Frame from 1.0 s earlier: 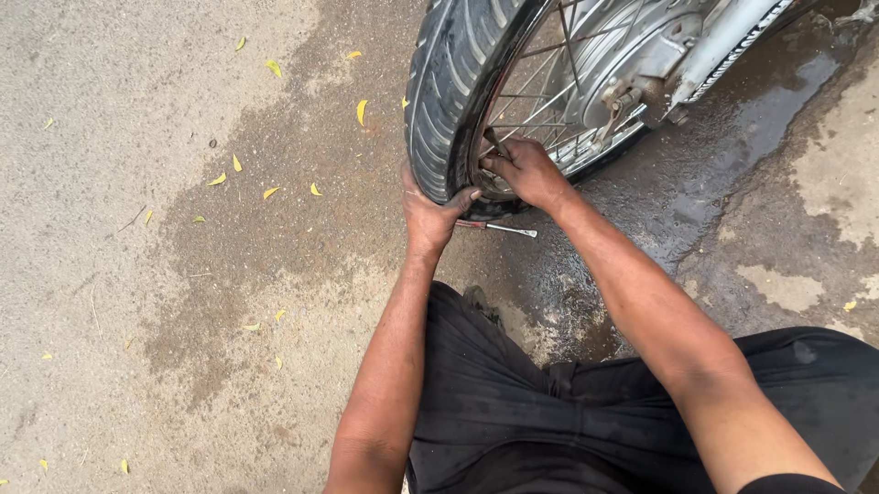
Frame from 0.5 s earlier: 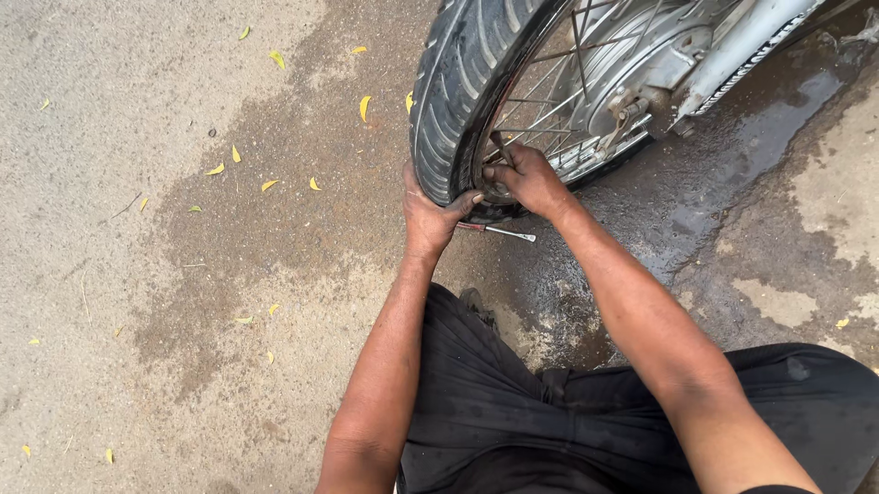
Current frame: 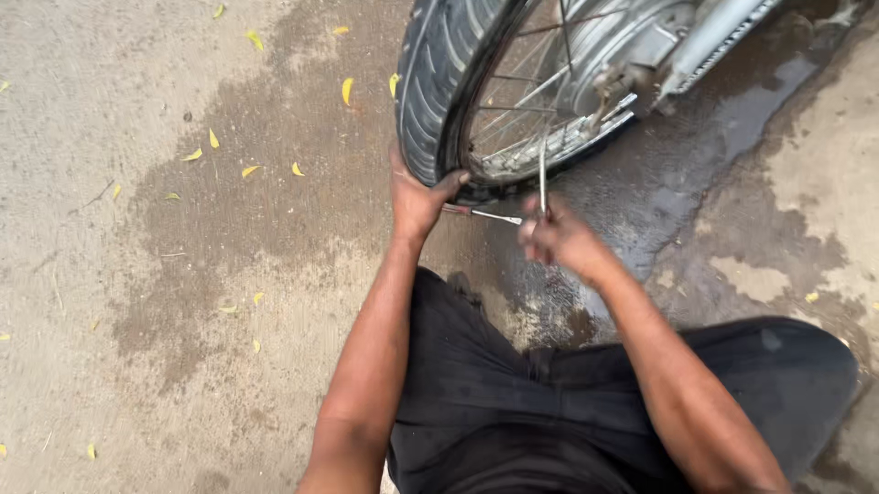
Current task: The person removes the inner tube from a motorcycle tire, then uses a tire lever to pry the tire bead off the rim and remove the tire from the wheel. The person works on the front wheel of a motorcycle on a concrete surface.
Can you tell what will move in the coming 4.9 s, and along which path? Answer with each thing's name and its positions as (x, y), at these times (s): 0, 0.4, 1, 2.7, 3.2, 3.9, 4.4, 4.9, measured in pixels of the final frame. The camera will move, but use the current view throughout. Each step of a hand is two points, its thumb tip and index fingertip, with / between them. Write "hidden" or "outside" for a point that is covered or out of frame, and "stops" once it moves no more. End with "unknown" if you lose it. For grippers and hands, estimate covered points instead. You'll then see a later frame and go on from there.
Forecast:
red-handled metal tire lever: (543, 189) (499, 197) (472, 194) hidden hidden hidden (502, 108) (502, 109)
right hand: (523, 235)/(528, 236) (510, 235)/(511, 204) (466, 229)/(480, 192) unknown

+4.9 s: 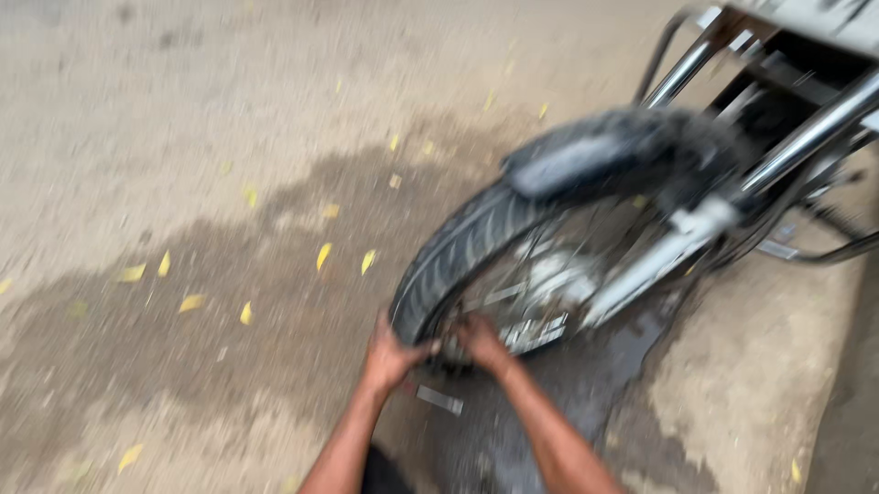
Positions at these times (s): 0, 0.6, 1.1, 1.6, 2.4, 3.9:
red-handled metal tire lever: (460, 322) (459, 323) (456, 322) (468, 410) (450, 365) hidden
right hand: (444, 321)/(446, 319) (438, 329)/(441, 327) (436, 327)/(438, 315) (460, 434)/(459, 416) (436, 376)/(435, 371) (456, 327)/(452, 316)

